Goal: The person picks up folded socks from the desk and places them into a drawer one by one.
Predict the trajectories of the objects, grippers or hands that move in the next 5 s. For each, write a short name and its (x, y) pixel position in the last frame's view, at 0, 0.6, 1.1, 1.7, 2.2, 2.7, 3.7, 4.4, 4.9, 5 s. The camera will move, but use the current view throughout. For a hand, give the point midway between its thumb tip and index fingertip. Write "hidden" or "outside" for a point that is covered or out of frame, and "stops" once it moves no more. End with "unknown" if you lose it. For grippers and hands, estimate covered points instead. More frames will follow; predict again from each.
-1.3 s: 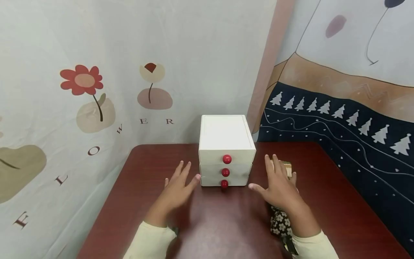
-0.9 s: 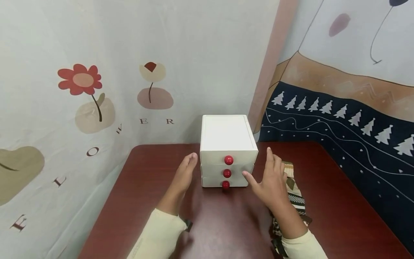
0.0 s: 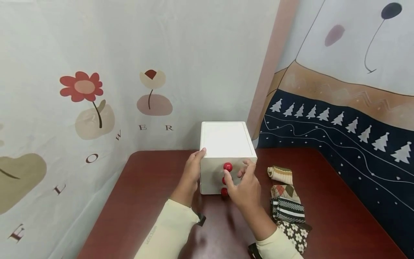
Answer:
white drawer with red knob: (228, 165) (228, 165) (228, 167) (230, 176) (230, 181) (231, 186) stops
right hand: (230, 166) (221, 168) (222, 170) (223, 181) (225, 189) (226, 194) (226, 196) (241, 209) (265, 216) (269, 216)

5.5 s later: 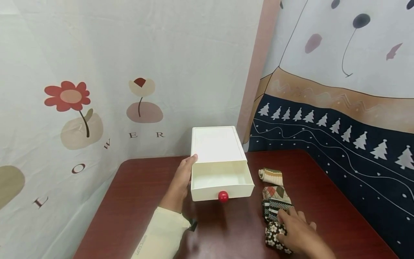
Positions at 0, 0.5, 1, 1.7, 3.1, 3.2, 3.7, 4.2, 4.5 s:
dark floral folded socks: (276, 236) (275, 237) (273, 239) (269, 237) (270, 214) (266, 214) (238, 204) (219, 171) (210, 167)
right hand: (273, 233) (271, 236) (270, 240) (264, 234) (260, 217) (256, 217) (235, 205) (211, 172) (203, 168)

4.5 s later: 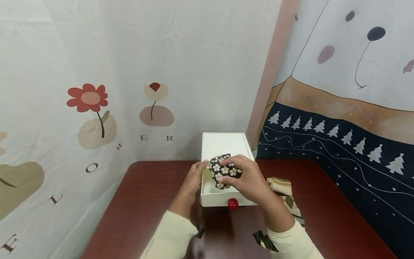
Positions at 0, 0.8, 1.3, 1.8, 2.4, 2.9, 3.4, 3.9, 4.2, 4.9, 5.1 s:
dark floral folded socks: (223, 171) (213, 177) (212, 181) (211, 182) (209, 183) (213, 183) stops
black and white striped folded socks: (299, 221) (299, 221) (299, 221) (299, 221) (299, 221) (299, 221) (299, 221) (299, 221) (299, 221) (293, 225) (292, 226)
right hand: (214, 173) (208, 180) (209, 182) (208, 182) (207, 181) (226, 175) (253, 172) (271, 182) (275, 195) (285, 219) (285, 223)

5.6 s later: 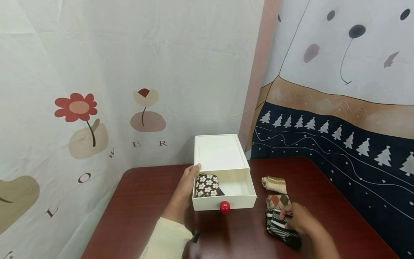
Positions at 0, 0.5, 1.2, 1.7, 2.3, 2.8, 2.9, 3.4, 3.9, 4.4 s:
black and white striped folded socks: (281, 226) (278, 230) (277, 219) (275, 208) (281, 193) (277, 173) (272, 171) (246, 169) (234, 172) (232, 178)
right hand: (280, 225) (278, 228) (274, 219) (273, 206) (280, 186) (278, 169) (274, 167) (249, 165) (237, 170) (234, 180)

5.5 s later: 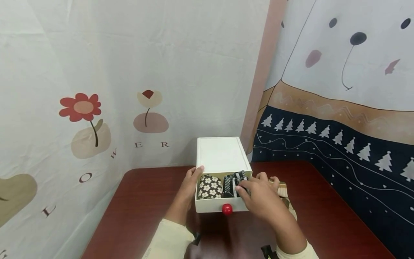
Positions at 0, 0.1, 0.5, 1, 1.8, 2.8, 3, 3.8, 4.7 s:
white drawer with red knob: (227, 201) (227, 201) (227, 201) (227, 201) (227, 201) (225, 187) (224, 184) (223, 180) (224, 179)
right hand: (231, 189) (230, 189) (227, 189) (225, 191) (221, 209) (219, 195) (218, 192) (217, 185) (217, 193)

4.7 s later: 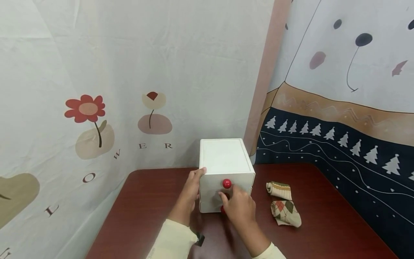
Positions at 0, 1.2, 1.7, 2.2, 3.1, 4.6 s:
white drawer with red knob: (224, 195) (226, 201) (227, 206) (228, 212) (229, 216) (229, 216)
right hand: (220, 195) (221, 207) (221, 215) (222, 222) (222, 228) (268, 205)

